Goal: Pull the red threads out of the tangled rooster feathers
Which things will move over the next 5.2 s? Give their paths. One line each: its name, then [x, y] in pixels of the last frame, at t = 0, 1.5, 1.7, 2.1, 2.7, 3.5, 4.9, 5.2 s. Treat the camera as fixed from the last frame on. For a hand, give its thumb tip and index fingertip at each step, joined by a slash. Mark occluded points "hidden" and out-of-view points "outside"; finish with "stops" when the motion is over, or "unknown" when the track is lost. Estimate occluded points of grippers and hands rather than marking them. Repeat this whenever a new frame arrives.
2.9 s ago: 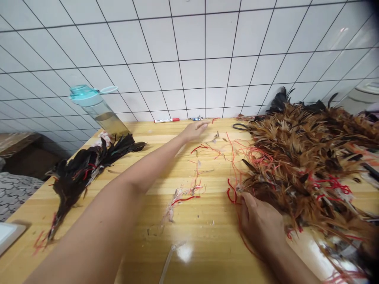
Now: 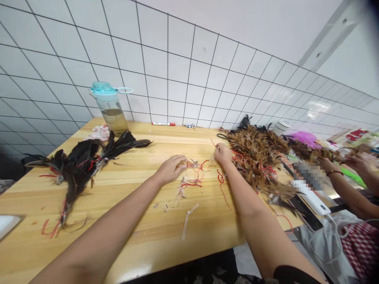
tangled clump of brown and grey feathers: hidden [225, 180] [225, 180] [214, 177] [206, 175] [193, 173] [195, 178] [194, 170]
left hand: [186, 166]/[187, 160] [166, 161]/[166, 159] [167, 161]/[167, 158] [192, 182]/[191, 165] [228, 194]/[231, 186] [171, 178]/[174, 172] [198, 210]/[196, 185] [191, 184]/[192, 170]
right hand: [219, 149]/[217, 147] [243, 243]/[237, 242] [232, 231]/[227, 229] [243, 204]/[239, 203] [241, 207]/[238, 206] [240, 207]/[238, 205] outside outside

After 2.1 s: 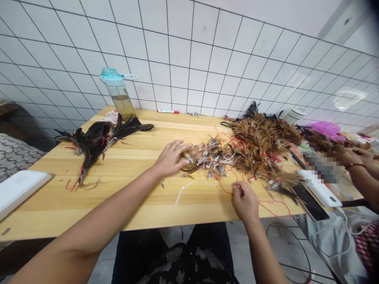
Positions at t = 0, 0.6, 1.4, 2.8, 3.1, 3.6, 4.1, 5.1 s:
tangled clump of brown and grey feathers: [208, 157] [203, 157] [188, 151] [189, 155] [190, 150] [190, 148] [187, 149] [190, 151]
left hand: [188, 161]/[189, 146] [223, 176]/[228, 170] [168, 155]/[172, 152] [192, 187]/[192, 165] [189, 164]/[190, 152] [185, 149]/[185, 141] [215, 156]/[219, 150] [218, 153]/[216, 155]
right hand: [237, 186]/[234, 185] [236, 189]/[234, 188] [235, 189]/[233, 187] [217, 273]/[213, 271] [212, 265]/[208, 262] [208, 256]/[204, 252] [200, 257]/[197, 253] [203, 259]/[201, 258]

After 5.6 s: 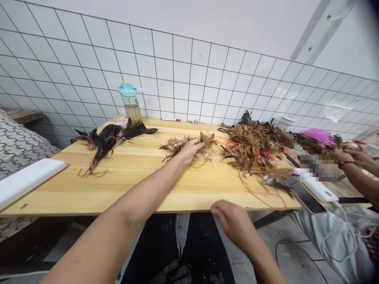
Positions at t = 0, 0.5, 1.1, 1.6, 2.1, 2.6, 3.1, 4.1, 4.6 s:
tangled clump of brown and grey feathers: [181, 147] [181, 147] [186, 144] [187, 141] [187, 142] [184, 144] [189, 142] stops
small brown feather tuft: [207, 141] [211, 151] [217, 147] [211, 147] hidden hidden hidden hidden hidden
left hand: [208, 144]/[204, 145] [212, 154]/[211, 156] [198, 147]/[196, 143] [184, 129]/[184, 131] [186, 138]/[189, 138] [177, 136]/[180, 137] [188, 140]/[190, 136] [191, 144]/[193, 140] [189, 146]/[189, 144]
right hand: [215, 209]/[211, 215] [209, 161]/[210, 168] [218, 151]/[219, 152] [217, 153]/[217, 155] [202, 148]/[203, 143] [198, 141]/[196, 144] [197, 141]/[196, 147] [196, 144]/[194, 147] [196, 146]/[195, 148]

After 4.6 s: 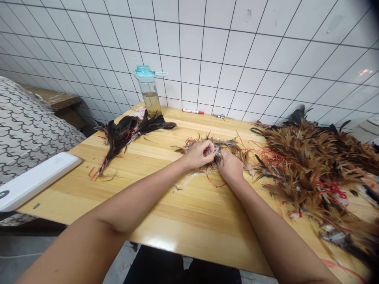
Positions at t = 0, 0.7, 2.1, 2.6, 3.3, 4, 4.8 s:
left hand: [212, 157]/[212, 154] [213, 153]/[215, 152] [197, 137]/[191, 138] [199, 138]/[201, 137] [223, 141]/[225, 143] [218, 150]/[220, 150] [219, 151]/[220, 149]
right hand: [221, 156]/[219, 157] [222, 154]/[221, 157] [227, 159]/[223, 154] [214, 158]/[217, 144] [235, 149]/[238, 141] [228, 154]/[226, 155] [221, 153]/[220, 152]

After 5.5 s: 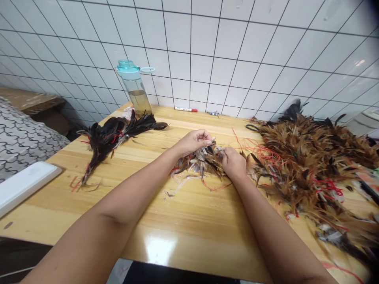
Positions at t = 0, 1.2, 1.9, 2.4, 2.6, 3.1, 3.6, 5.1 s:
tangled clump of brown and grey feathers: [203, 160] [203, 159] [201, 157] [197, 156] [198, 157] [198, 160] [197, 156] [197, 154]
left hand: [214, 143]/[208, 141] [219, 140]/[212, 143] [207, 133]/[205, 134] [188, 138]/[193, 136] [200, 158]/[202, 157] [212, 149]/[209, 146] [204, 137]/[198, 137] [173, 117]/[172, 121]
right hand: [224, 152]/[222, 155] [223, 146]/[218, 152] [222, 148]/[219, 154] [217, 151]/[215, 154] [217, 152]/[214, 155] [211, 151]/[210, 148] [216, 148]/[215, 152] [206, 162]/[204, 162]

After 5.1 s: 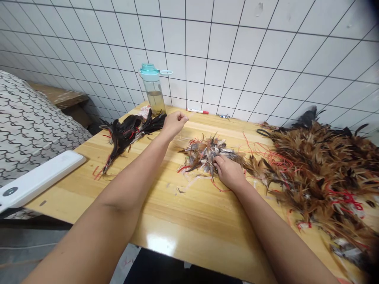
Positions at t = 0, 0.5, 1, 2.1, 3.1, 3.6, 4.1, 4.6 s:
tangled clump of brown and grey feathers: [207, 155] [205, 155] [209, 157] [210, 158] [219, 159] [211, 160] [209, 155] [206, 155]
small brown feather tuft: hidden hidden hidden hidden [258, 166] [243, 161] [239, 162] [240, 166]
left hand: [187, 118]/[186, 122] [202, 134]/[205, 132] [199, 130]/[200, 132] [216, 141]/[218, 135] [254, 159]/[252, 159] [237, 157]/[241, 155] [240, 169]/[233, 162] [229, 170]/[229, 167]
right hand: [216, 164]/[214, 164] [224, 157]/[221, 156] [237, 155]/[238, 151] [242, 151]/[240, 148] [267, 161]/[264, 161] [243, 167]/[242, 170] [241, 165]/[240, 168] [234, 170]/[237, 161]

